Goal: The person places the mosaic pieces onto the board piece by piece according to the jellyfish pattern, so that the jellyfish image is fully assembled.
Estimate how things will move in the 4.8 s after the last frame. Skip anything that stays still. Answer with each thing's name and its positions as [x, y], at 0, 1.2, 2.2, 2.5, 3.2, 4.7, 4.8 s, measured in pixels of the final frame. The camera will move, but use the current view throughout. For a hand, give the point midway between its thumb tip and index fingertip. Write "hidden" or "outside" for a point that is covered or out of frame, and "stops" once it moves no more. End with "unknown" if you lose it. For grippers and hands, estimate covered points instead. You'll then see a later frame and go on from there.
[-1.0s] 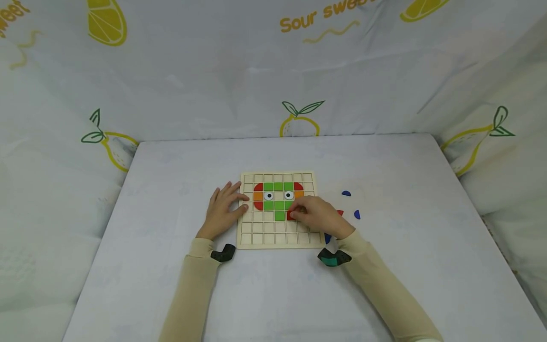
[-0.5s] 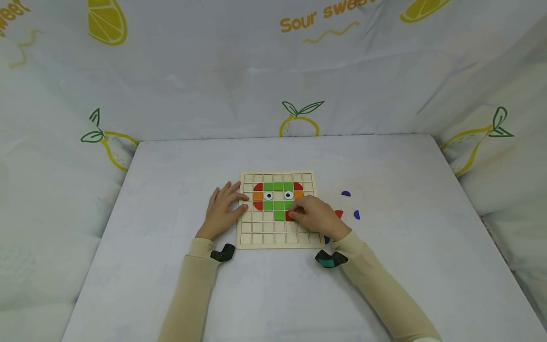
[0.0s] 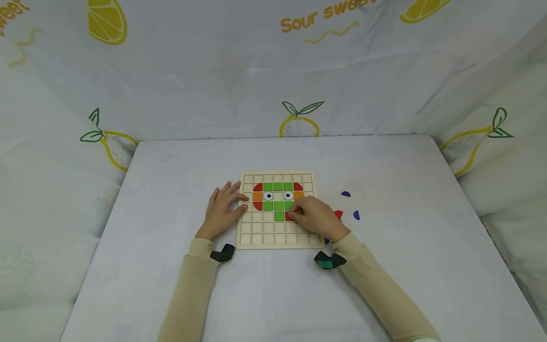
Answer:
red quarter-circle tile: [338, 215] [337, 214] [331, 204] [329, 205] [317, 193] [269, 203] [269, 204]
right hand: [296, 218] [342, 210] [338, 208] [336, 209] [326, 193] [278, 203] [277, 205]

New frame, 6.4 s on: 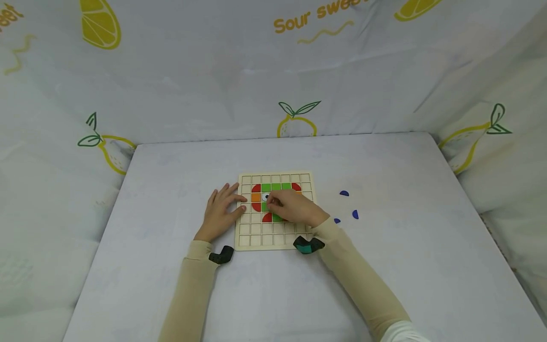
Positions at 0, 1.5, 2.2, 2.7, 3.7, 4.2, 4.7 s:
blue semicircle tile: [344, 193] [344, 193] [342, 192] [341, 190] [306, 185] [301, 200] [297, 210]
right hand: [273, 208] [346, 180] [351, 192] [347, 192] [310, 186] [305, 201] [301, 210]

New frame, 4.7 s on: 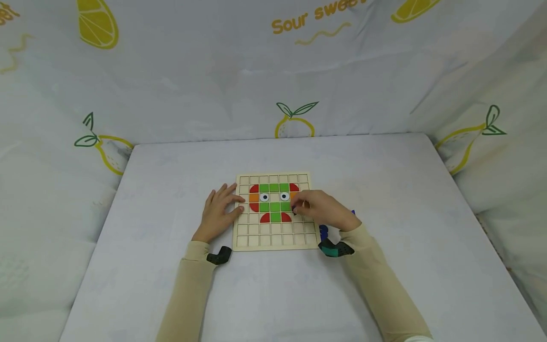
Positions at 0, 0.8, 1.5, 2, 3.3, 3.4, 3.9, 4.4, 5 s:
blue semicircle tile: [295, 210] [287, 229] stops
right hand: [299, 210] [290, 227] [288, 230] [289, 227] [318, 201] [324, 203] [337, 216] [338, 224] [336, 219]

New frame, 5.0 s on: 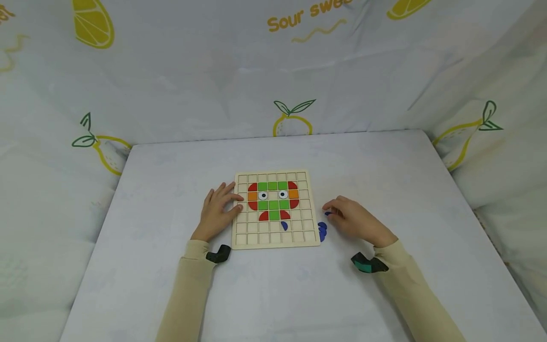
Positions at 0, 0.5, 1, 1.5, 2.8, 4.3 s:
blue semicircle tile: [328, 213] [313, 216] [299, 224] [288, 234] stops
right hand: [334, 216] [320, 219] [305, 226] [297, 236] [293, 240] [345, 204]

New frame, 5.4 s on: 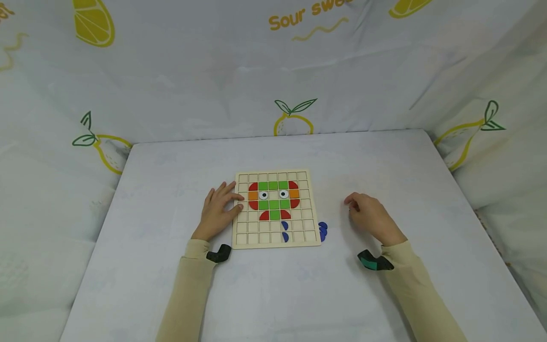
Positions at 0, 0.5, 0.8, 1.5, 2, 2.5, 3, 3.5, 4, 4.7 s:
blue semicircle tile: hidden [348, 209] [333, 205] [301, 206] [288, 211] [277, 220] [276, 227] stops
right hand: [355, 208] [352, 212] [339, 209] [306, 206] [295, 212] [283, 221] [281, 226] [281, 226] [283, 221] [317, 213]

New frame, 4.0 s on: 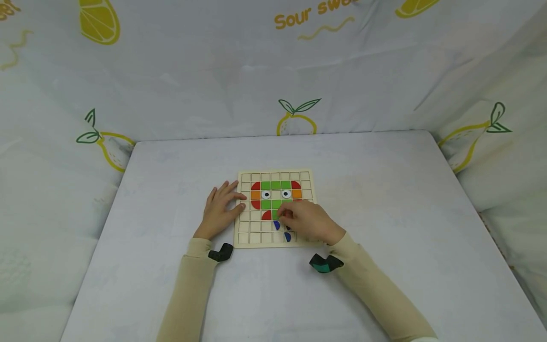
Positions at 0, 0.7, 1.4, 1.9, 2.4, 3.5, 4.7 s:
blue semicircle tile: [326, 225] [326, 225] [326, 225] [325, 225] [326, 226] [304, 207] [281, 230]
right hand: [285, 221] [320, 214] [332, 224] [332, 228] [334, 227] [309, 209] [286, 230]

